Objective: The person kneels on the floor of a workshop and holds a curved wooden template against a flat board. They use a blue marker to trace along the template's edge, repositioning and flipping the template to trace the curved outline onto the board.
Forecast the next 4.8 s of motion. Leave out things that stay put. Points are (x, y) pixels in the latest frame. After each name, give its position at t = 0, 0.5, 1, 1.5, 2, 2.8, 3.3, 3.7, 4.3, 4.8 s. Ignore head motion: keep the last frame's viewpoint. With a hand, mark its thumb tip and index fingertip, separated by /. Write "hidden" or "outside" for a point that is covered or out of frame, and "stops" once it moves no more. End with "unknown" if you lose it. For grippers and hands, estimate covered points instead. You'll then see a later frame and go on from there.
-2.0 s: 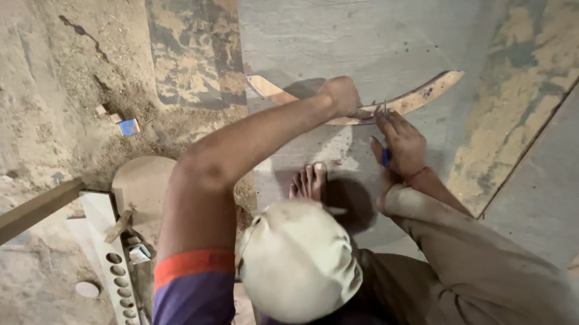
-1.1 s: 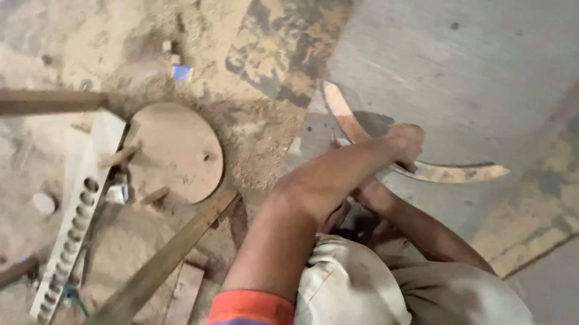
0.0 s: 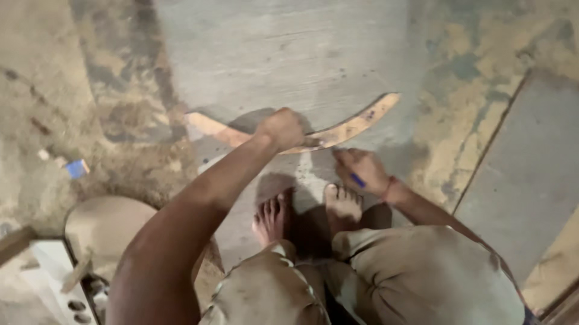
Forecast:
curved wooden template: (297, 144) (294, 146) (294, 145) (293, 144) (297, 159) (303, 165) stops
blue marker pen: (349, 171) (425, 120) (385, 146) (411, 122) (402, 130) (399, 139) stops
left hand: (317, 148)/(300, 136) (282, 137)/(313, 145) (285, 137)/(314, 143) (257, 132)/(265, 99) (218, 147)/(184, 127) (227, 160)/(191, 141) stops
right hand: (338, 165)/(335, 153) (411, 111)/(409, 109) (378, 136)/(382, 127) (406, 110)/(417, 96) (390, 121)/(403, 107) (391, 129)/(399, 115) (391, 129)/(401, 115) (391, 128)/(401, 115) (386, 130)/(401, 116) (385, 128)/(401, 115)

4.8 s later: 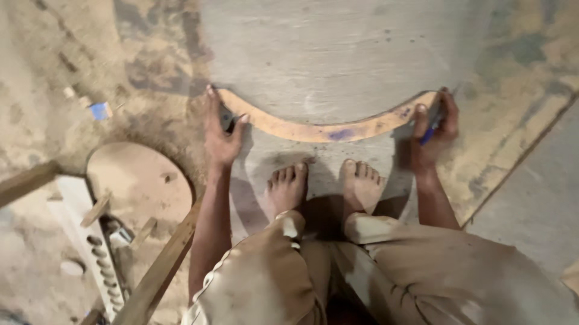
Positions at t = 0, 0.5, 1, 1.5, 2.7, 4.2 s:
blue marker pen: (438, 118) (438, 117) (438, 117) (407, 129) (313, 118) (399, 152)
left hand: (246, 116)/(212, 90) (246, 114)/(212, 90) (331, 164)/(331, 134) (339, 167)/(334, 136) (334, 169)/(332, 141) (314, 156)/(331, 133)
right hand: (423, 106)/(444, 93) (424, 106)/(443, 93) (423, 107)/(444, 93) (391, 104)/(395, 83) (305, 128)/(302, 120) (391, 141)/(388, 129)

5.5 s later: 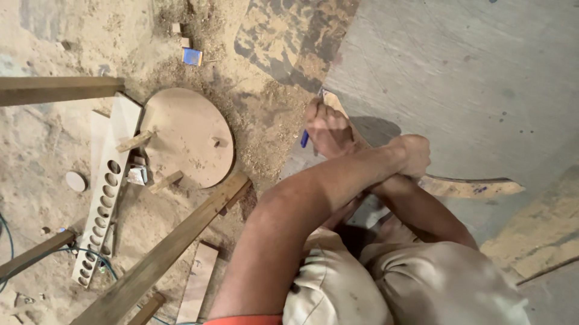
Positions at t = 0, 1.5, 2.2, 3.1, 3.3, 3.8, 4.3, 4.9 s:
curved wooden template: (404, 176) (388, 176) (400, 179) (385, 195) stops
blue marker pen: (311, 123) (517, 223) (517, 219) (493, 233) (492, 232) stops
left hand: (402, 166)/(400, 166) (391, 164)/(404, 183) (370, 129)/(388, 113) (320, 150)/(310, 118) (322, 149)/(312, 118) (323, 148)/(305, 115) stops
right hand: (315, 103)/(321, 98) (517, 208)/(518, 203) (514, 203)/(535, 199) (486, 217)/(506, 213) stops

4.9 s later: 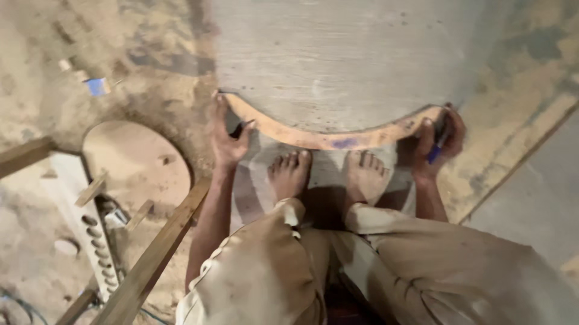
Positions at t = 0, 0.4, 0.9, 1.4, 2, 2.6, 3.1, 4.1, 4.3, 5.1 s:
blue marker pen: (441, 139) (442, 137) (444, 135) (444, 134) (327, 103) (242, 82) (311, 125) (471, 88) (488, 94) (377, 161)
left hand: (252, 122)/(219, 97) (254, 121)/(222, 95) (249, 122)/(222, 97) (335, 180)/(337, 149) (337, 179)/(338, 147) (330, 170)/(333, 147) (330, 174)/(326, 147) (334, 183)/(334, 148) (334, 181)/(335, 146) (321, 192)/(326, 171)
right hand: (430, 122)/(447, 111) (428, 121)/(448, 110) (428, 121)/(448, 111) (429, 122)/(448, 111) (305, 101)/(301, 91) (239, 87)/(238, 87) (302, 134)/(301, 127) (453, 102)/(446, 99) (473, 109)/(467, 104) (366, 162)/(367, 145)

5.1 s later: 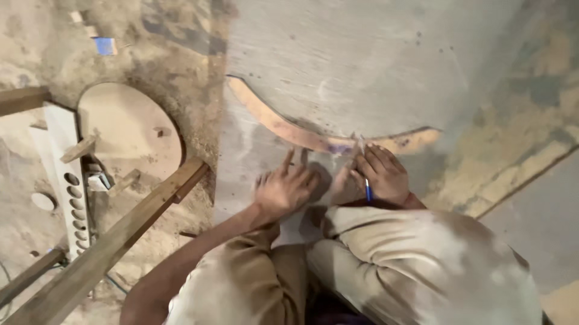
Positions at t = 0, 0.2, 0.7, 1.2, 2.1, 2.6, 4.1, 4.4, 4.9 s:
blue marker pen: (365, 172) (363, 171) (358, 174) (359, 217) (228, 120) (229, 116) (414, 172) (366, 186) (432, 156)
left hand: (305, 192)/(315, 172) (300, 189)/(318, 174) (326, 148)/(325, 138) (331, 144)/(326, 138) (345, 149)/(338, 140) (334, 146)/(336, 143) (313, 134)/(338, 148) (319, 136)/(338, 146) (250, 106)/(221, 73)
right hand: (354, 171)/(358, 155) (352, 169)/(357, 151) (343, 173)/(352, 153) (350, 203)/(355, 191) (230, 104)/(230, 92) (228, 112)/(232, 101) (418, 155)/(417, 148) (369, 178)/(372, 170) (421, 144)/(444, 136)

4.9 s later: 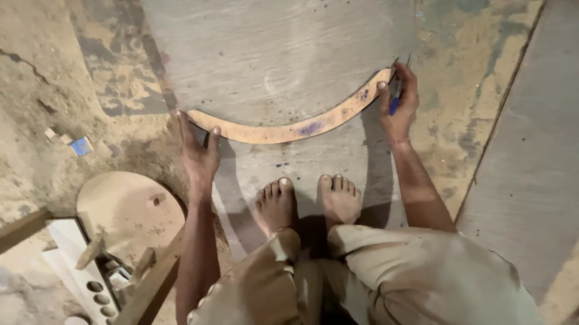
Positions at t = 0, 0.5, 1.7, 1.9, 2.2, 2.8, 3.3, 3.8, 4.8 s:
curved wooden template: (295, 132) (298, 150) stops
blue marker pen: (400, 88) (401, 111) stops
left hand: (217, 127)/(177, 110) (229, 153)/(188, 134) (242, 161)/(194, 138) (243, 160)/(194, 137) (243, 161)/(193, 137) (241, 161)/(192, 139) (243, 160)/(193, 136) (243, 161)/(193, 138) (234, 156)/(190, 138)
right hand: (384, 82)/(399, 64) (385, 108)/(398, 89) (385, 108)/(399, 90) (385, 108)/(399, 90) (386, 110)/(400, 92) (386, 110)/(401, 91) (385, 108)/(400, 89) (386, 109)/(402, 90) (378, 110)/(400, 90)

